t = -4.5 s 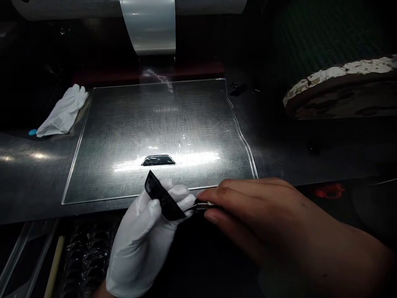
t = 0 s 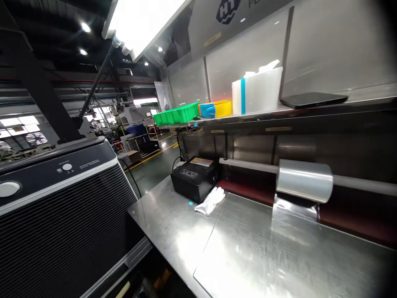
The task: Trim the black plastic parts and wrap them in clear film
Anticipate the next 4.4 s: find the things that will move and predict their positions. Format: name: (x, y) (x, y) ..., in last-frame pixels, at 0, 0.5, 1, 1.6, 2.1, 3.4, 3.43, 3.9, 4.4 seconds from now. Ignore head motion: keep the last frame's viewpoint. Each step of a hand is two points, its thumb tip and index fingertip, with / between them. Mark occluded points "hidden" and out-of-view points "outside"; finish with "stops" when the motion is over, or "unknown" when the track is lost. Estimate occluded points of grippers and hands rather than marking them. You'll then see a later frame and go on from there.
black trapezoid plastic part: hidden hidden hidden outside (288, 296) stops
cream-handled trimming knife: hidden hidden hidden hidden hidden hidden outside (286, 296) outside
clear film strip on roll: (295, 223) (295, 223) (295, 223) (295, 223) (295, 223) (295, 223) (295, 223) (290, 234) (294, 243)

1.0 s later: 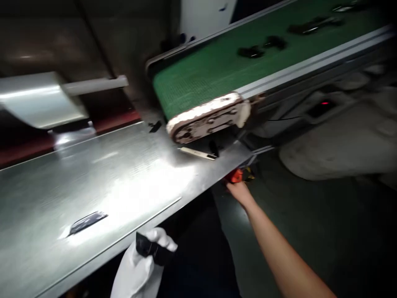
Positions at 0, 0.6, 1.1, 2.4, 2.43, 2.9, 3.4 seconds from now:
black trapezoid plastic part: (153, 249) (93, 272) (88, 207) (91, 204) stops
cream-handled trimming knife: (197, 153) (197, 153) (197, 153) (169, 171) (159, 178) (73, 215) (148, 181)
red air blow gun: (236, 176) (210, 186) stops
clear film strip on roll: (77, 153) (77, 153) (77, 153) (77, 153) (77, 153) (73, 162) (74, 168)
left hand: (139, 255)/(149, 241) (95, 273)/(98, 255) (86, 253)/(87, 229) (38, 243)/(41, 223) (38, 243)/(41, 223) (56, 229)/(66, 222) (59, 230)/(64, 223)
right hand: (218, 182)/(219, 185) (99, 271)/(96, 280) (89, 204)/(97, 202) (171, 174)/(164, 169) (164, 180)/(155, 175) (82, 210)/(80, 209) (154, 178)/(150, 177)

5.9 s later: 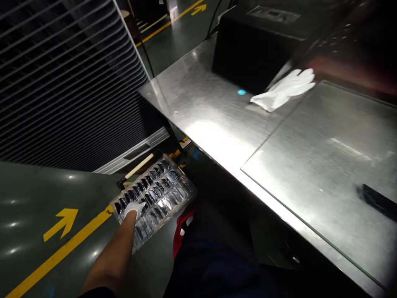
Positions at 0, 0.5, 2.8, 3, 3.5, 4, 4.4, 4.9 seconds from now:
black trapezoid plastic part: (380, 201) (380, 201) hidden (360, 258) (357, 253) stops

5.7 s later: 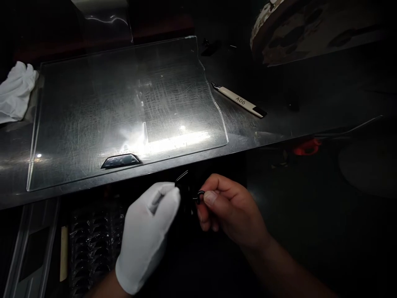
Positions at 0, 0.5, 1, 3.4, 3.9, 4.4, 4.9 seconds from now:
black trapezoid plastic part: (185, 195) (178, 204) (180, 203) hidden hidden (147, 211) (135, 220)
cream-handled trimming knife: (240, 101) (240, 101) (240, 101) hidden hidden (242, 91) (180, 194)
left hand: (179, 190)/(182, 204) (171, 184)/(176, 184) unknown
right hand: (201, 192)/(202, 201) (195, 197)/(196, 206) (196, 194)/(195, 202) unknown

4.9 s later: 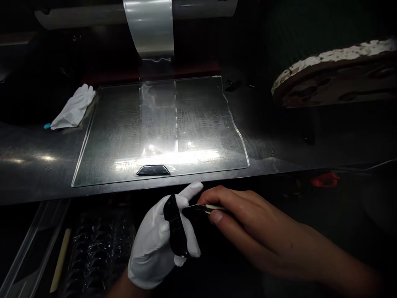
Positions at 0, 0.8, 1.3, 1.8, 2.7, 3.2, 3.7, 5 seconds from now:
black trapezoid plastic part: (176, 225) (187, 230) (190, 230) (188, 232) (192, 229) (194, 228) (194, 230) (174, 205)
cream-handled trimming knife: (211, 208) (201, 220) (203, 228) (205, 228) (205, 206) (204, 202) (213, 202) (201, 220)
left hand: (167, 220)/(189, 199) (183, 222)/(202, 199) (186, 227)/(206, 212) (181, 222)/(204, 210) (199, 227)/(209, 219) (206, 222)/(208, 218) (198, 218)/(210, 222) (174, 200)/(179, 190)
right hand: (212, 215)/(191, 204) (210, 226)/(204, 232) (213, 234)/(199, 233) (215, 235)/(194, 224) (217, 212)/(198, 195) (215, 210)/(199, 190) (224, 205)/(207, 189) (214, 227)/(220, 235)

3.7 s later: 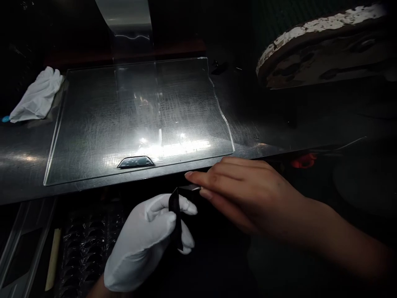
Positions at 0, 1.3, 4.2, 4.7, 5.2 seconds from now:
black trapezoid plastic part: (176, 218) (156, 195) hidden hidden (203, 203)
cream-handled trimming knife: (195, 189) (187, 207) (277, 121) stops
red air blow gun: (304, 161) (304, 161) hidden (275, 217) (311, 161)
left hand: (179, 206)/(194, 208) (155, 189)/(160, 180) (176, 177)/(176, 175) (191, 169)/(191, 168) (196, 202)/(197, 193)
right hand: (206, 191)/(189, 176) (198, 213)/(204, 220) unknown

